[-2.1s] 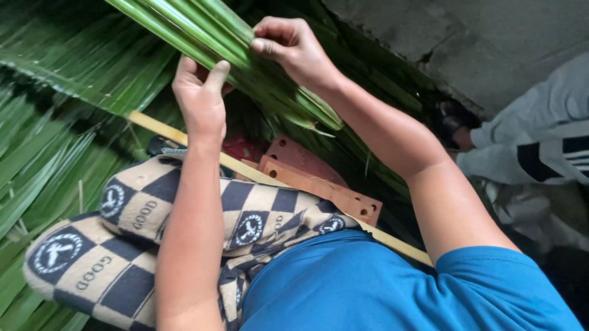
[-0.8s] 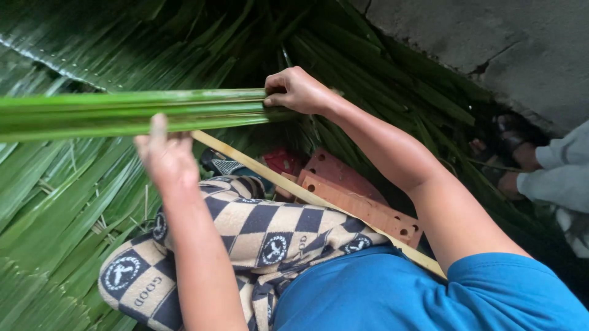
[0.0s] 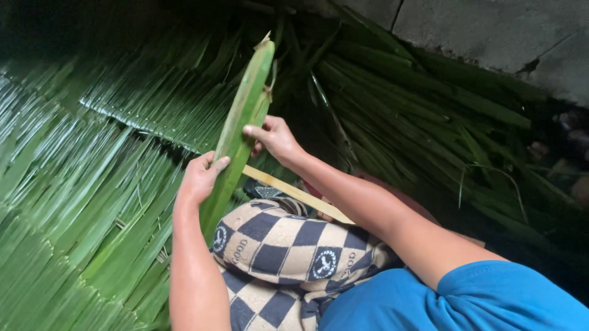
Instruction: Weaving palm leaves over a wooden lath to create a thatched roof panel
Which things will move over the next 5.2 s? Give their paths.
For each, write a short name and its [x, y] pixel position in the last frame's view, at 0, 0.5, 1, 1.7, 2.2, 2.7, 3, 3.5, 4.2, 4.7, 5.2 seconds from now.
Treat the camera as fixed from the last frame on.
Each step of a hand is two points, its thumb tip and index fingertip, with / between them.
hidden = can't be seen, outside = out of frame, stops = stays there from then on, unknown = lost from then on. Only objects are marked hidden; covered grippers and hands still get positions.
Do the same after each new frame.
pair of long green palm leaves: [232, 152] [237, 149] [231, 161] [230, 162] [233, 157] [243, 163] [238, 163] [239, 161] [242, 153] [240, 152] [239, 149]
left hand: [233, 161]/[229, 171] [234, 163]/[230, 172] [224, 156]/[220, 167] [232, 166]/[224, 172] [233, 168]/[230, 172] [230, 169]/[233, 169] [226, 166]/[228, 166] [225, 166]/[229, 165] [229, 161]/[232, 160] stops
right hand: [246, 129]/[248, 128] [262, 114]/[255, 99] [265, 97]/[270, 98] [246, 103]/[253, 104] [233, 138]/[242, 129] [252, 136]/[258, 135] [254, 137]/[256, 135] [251, 136]/[253, 133] [247, 133]/[251, 132] [248, 129]/[252, 129] [247, 127]/[250, 127]

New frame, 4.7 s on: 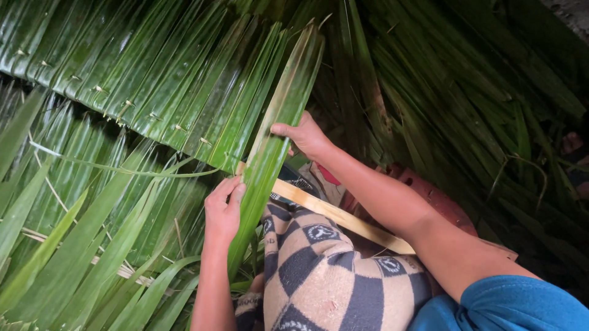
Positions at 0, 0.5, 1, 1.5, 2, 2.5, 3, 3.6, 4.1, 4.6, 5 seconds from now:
pair of long green palm leaves: [261, 170] [261, 167] [261, 168] [263, 176] [253, 170] [257, 165] [250, 173] [259, 149] [269, 141] [273, 136] [270, 127]
left hand: [241, 186]/[245, 180] [242, 184]/[244, 183] [247, 187]/[241, 198] [248, 189]/[248, 192] [241, 184]/[239, 189] [243, 183]/[240, 189] [235, 184]/[226, 177] [254, 174]/[238, 171] [255, 167]/[246, 167] stops
right hand: [272, 129]/[275, 124] [271, 126]/[275, 123] [275, 121]/[278, 118] [267, 143]/[273, 139] [258, 133]/[263, 131] [266, 137]/[270, 131] [246, 159]/[256, 139] [243, 160]/[253, 143] [280, 154]/[279, 160] [363, 109]/[359, 110] [262, 137]/[271, 136]

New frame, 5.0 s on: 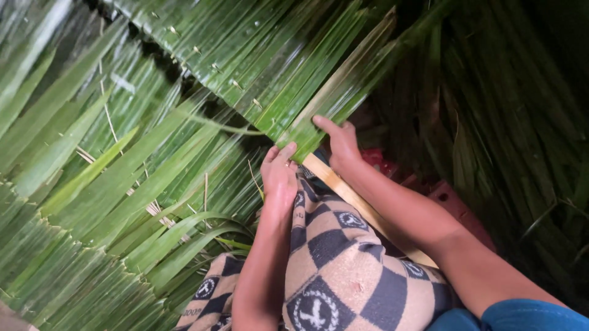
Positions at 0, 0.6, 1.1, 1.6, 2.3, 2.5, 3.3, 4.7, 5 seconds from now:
pair of long green palm leaves: [324, 109] [343, 121] [330, 110] [319, 92] [308, 86] [308, 84] [337, 116] [323, 107] [324, 105]
left hand: [297, 144]/[288, 142] [293, 151]/[295, 145] [279, 143]/[282, 140] [277, 141]/[286, 144] [275, 146]/[280, 143] [250, 137]/[239, 140] [284, 167]/[285, 162] [278, 147]/[270, 139] [256, 154]/[240, 156]
right hand: [314, 117]/[321, 118] [333, 126]/[341, 126] [320, 120]/[326, 118] [314, 101]/[325, 103] [303, 89]/[307, 91] [306, 87]/[309, 91] [320, 148]/[322, 141] [291, 132]/[302, 125] [293, 129]/[306, 122]

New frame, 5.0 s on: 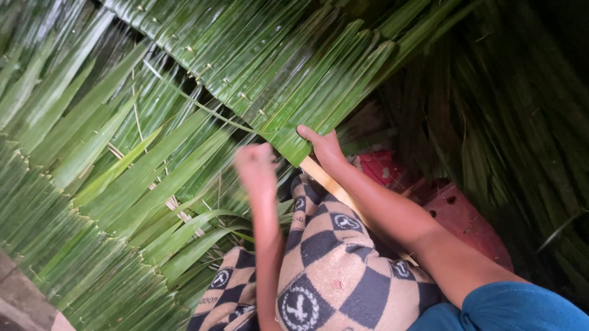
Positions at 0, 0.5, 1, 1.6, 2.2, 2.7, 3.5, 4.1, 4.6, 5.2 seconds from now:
thin green stitching strip: [198, 104] [212, 150] [195, 142] [262, 151] [296, 130] [300, 130] [291, 134] stops
left hand: [262, 144]/[249, 147] [169, 153]/[191, 140] [138, 141]/[157, 145] [280, 133]/[279, 132] [283, 131]/[286, 131] [285, 126]/[288, 128] [293, 145]/[292, 137] [293, 151]/[292, 145] [296, 135]/[303, 130] [295, 137]/[300, 133]
right hand: [299, 125]/[313, 120] [306, 127]/[325, 125] [304, 126]/[331, 128] [303, 119]/[313, 121] [301, 126]/[310, 122] [302, 126]/[310, 126] [303, 127]/[312, 120] stops

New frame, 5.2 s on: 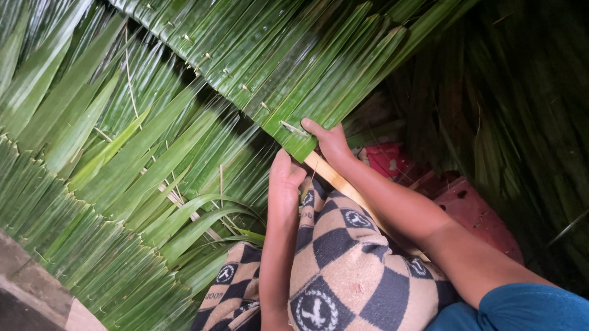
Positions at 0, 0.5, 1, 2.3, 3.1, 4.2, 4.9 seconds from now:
pair of long green palm leaves: [335, 96] [335, 96] [335, 94] [329, 94] [336, 95] [411, 129] [413, 220]
thin green stitching strip: [294, 130] [295, 130] [294, 130] [296, 131] [296, 134] [312, 144] [303, 158]
left hand: [297, 136]/[303, 131] [295, 135]/[300, 130] [293, 136]/[298, 131] [289, 140]/[292, 134] [288, 150]/[285, 148] [319, 166]/[333, 170] [318, 190]/[322, 180]
right hand: [304, 121]/[315, 113] [304, 124]/[315, 112] [304, 124]/[316, 112] [304, 124]/[318, 109] [309, 125]/[320, 114] [310, 126]/[319, 115] [300, 154]/[304, 170]

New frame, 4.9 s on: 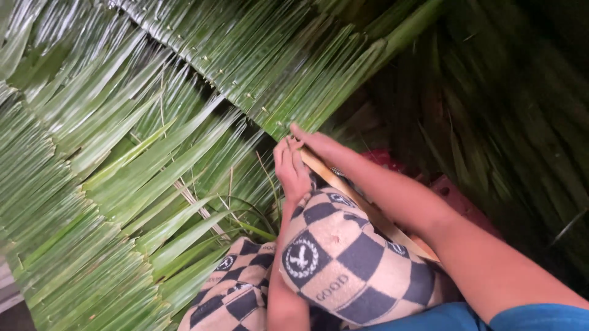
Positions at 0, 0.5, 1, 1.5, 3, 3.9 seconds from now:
pair of long green palm leaves: [320, 97] [277, 100] [263, 80] [266, 72] [321, 114] hidden
thin green stitching strip: [291, 136] [274, 115] [274, 105] [267, 96] hidden hidden
left hand: [297, 150]/[302, 145] [272, 131]/[281, 136] [277, 126]/[285, 134] [252, 141]/[242, 121] [76, 298]/[75, 266] outside
right hand: [287, 129]/[294, 150] [272, 106]/[278, 113] [272, 104]/[279, 110] [267, 92]/[274, 110] [501, 171]/[545, 153] unknown

